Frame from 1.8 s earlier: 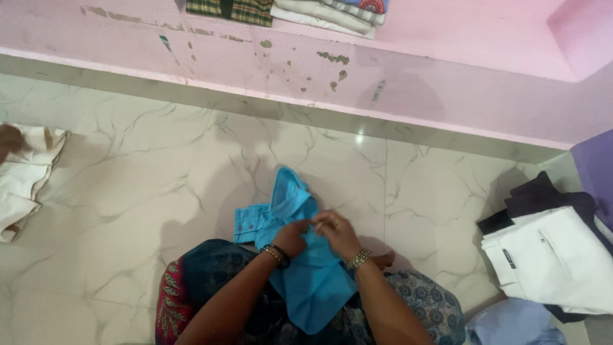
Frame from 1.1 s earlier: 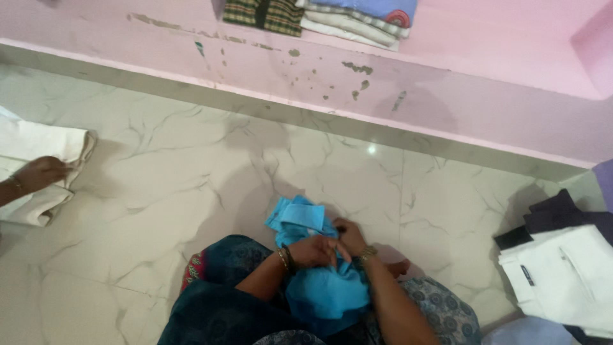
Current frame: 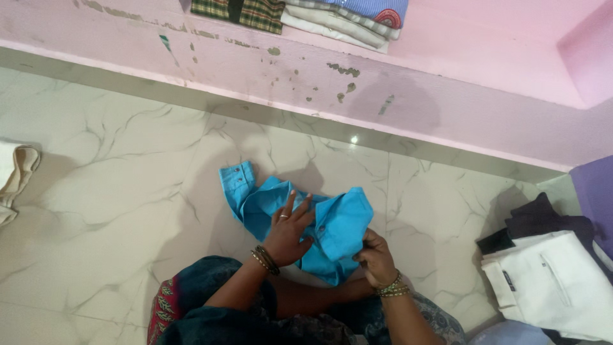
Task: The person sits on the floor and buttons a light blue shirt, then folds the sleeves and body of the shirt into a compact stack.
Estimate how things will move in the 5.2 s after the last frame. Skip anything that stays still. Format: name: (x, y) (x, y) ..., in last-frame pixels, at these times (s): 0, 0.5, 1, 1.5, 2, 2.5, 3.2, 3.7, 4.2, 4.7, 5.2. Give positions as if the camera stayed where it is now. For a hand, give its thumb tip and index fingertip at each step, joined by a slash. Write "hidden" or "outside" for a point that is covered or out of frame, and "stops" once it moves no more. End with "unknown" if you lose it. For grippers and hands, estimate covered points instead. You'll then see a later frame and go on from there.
light blue shirt: (311, 228) (309, 226) (307, 222) (306, 222) (306, 224) (307, 226) (303, 224) (312, 230) (311, 233) (295, 222) (296, 221)
left hand: (310, 241)/(316, 214) (307, 241)/(315, 237) (316, 244)/(328, 244) (325, 261)/(327, 248) (324, 262)/(328, 255) (331, 256)/(331, 246) (326, 243)/(325, 244) (296, 210)/(297, 210) (299, 218)/(305, 200) (326, 251)/(331, 241) (325, 246)/(327, 241)
right hand: (358, 256)/(352, 242) (370, 242)/(367, 231) (335, 266)/(328, 236) (340, 256)/(333, 235) (341, 258)/(342, 255) (336, 256)/(339, 252) (333, 254)/(335, 246) (384, 231)/(391, 229) (364, 247)/(363, 244) (344, 252)/(349, 231) (335, 247)/(337, 239)

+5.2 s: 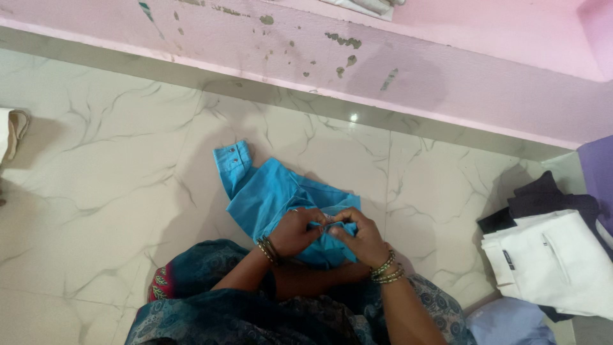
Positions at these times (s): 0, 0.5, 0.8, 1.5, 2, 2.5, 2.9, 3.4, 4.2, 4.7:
light blue shirt: (292, 204) (292, 206) (293, 207) (304, 200) (316, 193) (308, 192) (312, 190) (324, 205) (311, 200) (312, 201)
left hand: (322, 229)/(324, 224) (325, 235)/(329, 230) (326, 235)/(327, 228) (260, 170)/(253, 171) (282, 163)/(274, 153) (298, 235)/(295, 196) (299, 203)/(299, 192) (286, 181)/(283, 161) (311, 220)/(312, 214) (304, 213)/(302, 199)
right hand: (333, 230)/(335, 222) (335, 235)/(335, 234) (334, 234)/(336, 231) (386, 213)/(384, 210) (426, 191)/(423, 169) (345, 227)/(352, 216) (347, 203)/(342, 195) (368, 196)/(371, 186) (320, 222)/(327, 217) (307, 254)/(309, 248)

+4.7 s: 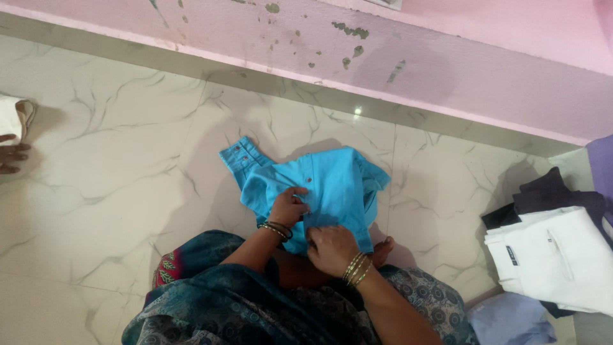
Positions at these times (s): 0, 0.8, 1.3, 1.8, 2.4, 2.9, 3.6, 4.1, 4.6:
left hand: (307, 207)/(305, 192) (317, 212)/(319, 195) (318, 210)/(317, 200) (317, 207)/(314, 197) (320, 204)/(318, 197) (320, 202)/(317, 200) (292, 182)/(304, 189) (322, 208)/(317, 207) (320, 204)/(315, 206)
right hand: (311, 246)/(314, 241) (320, 212)/(325, 212) (323, 209)/(328, 208) (318, 210)/(319, 205) (325, 209)/(327, 205) (328, 210)/(327, 210) (306, 264)/(310, 260) (333, 201)/(336, 201) (331, 204)/(334, 201)

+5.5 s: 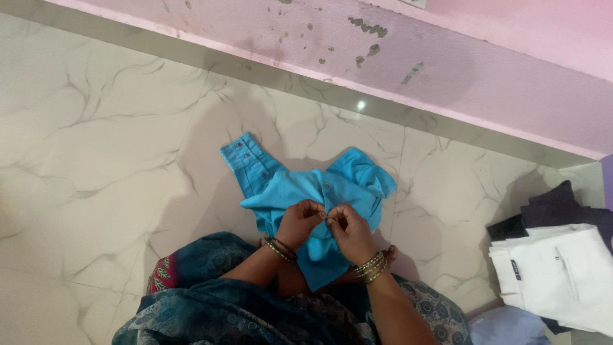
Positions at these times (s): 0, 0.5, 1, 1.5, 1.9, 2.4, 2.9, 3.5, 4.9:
left hand: (323, 213)/(323, 211) (323, 214)/(322, 210) (324, 217)/(323, 212) (326, 216)/(323, 211) (329, 229)/(327, 217) (325, 212)/(317, 206) (322, 222)/(315, 219) (325, 216)/(324, 215) (325, 221)/(324, 217)
right hand: (327, 219)/(331, 217) (330, 218)/(330, 215) (328, 218)/(326, 217) (330, 217)/(332, 221) (334, 218)/(335, 220) (324, 244)/(329, 241) (336, 230)/(336, 227) (334, 220)/(334, 220) (328, 227)/(329, 217)

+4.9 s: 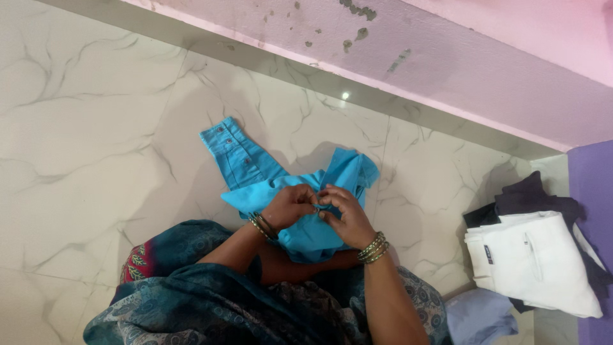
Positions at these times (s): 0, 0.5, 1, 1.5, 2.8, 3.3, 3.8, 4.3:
left hand: (314, 210)/(313, 206) (314, 206)/(313, 200) (309, 200)/(311, 192) (304, 209)/(306, 208) (325, 213)/(329, 210) (327, 218)/(327, 214) (322, 205)/(321, 202) (321, 205)/(319, 205)
right hand: (318, 216)/(319, 206) (320, 203)/(322, 202) (317, 247)/(312, 243) (337, 210)/(333, 208) (342, 207)/(343, 216) (338, 210)/(338, 220) (333, 206)/(336, 211) (323, 212)/(320, 203)

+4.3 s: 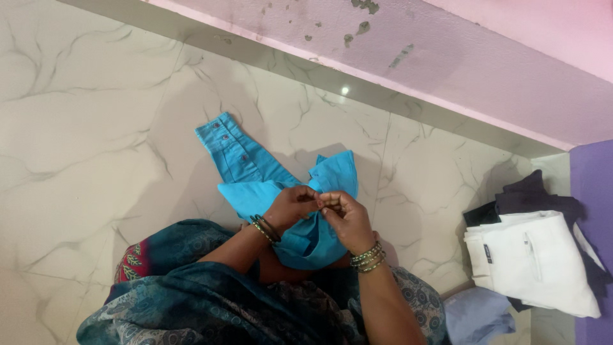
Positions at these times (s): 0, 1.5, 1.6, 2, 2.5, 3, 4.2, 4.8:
left hand: (321, 202)/(320, 202) (315, 199)/(315, 199) (315, 197)/(315, 200) (315, 199)/(315, 202) (320, 201)/(317, 207) (318, 203)/(319, 205) (322, 205)/(321, 192) (324, 219)/(324, 218)
right hand: (324, 210)/(321, 201) (323, 206)/(323, 194) (324, 207)/(322, 194) (324, 205)/(326, 198) (324, 207)/(327, 208) (328, 203)/(330, 206) (336, 199)/(335, 204) (392, 195)/(396, 214)

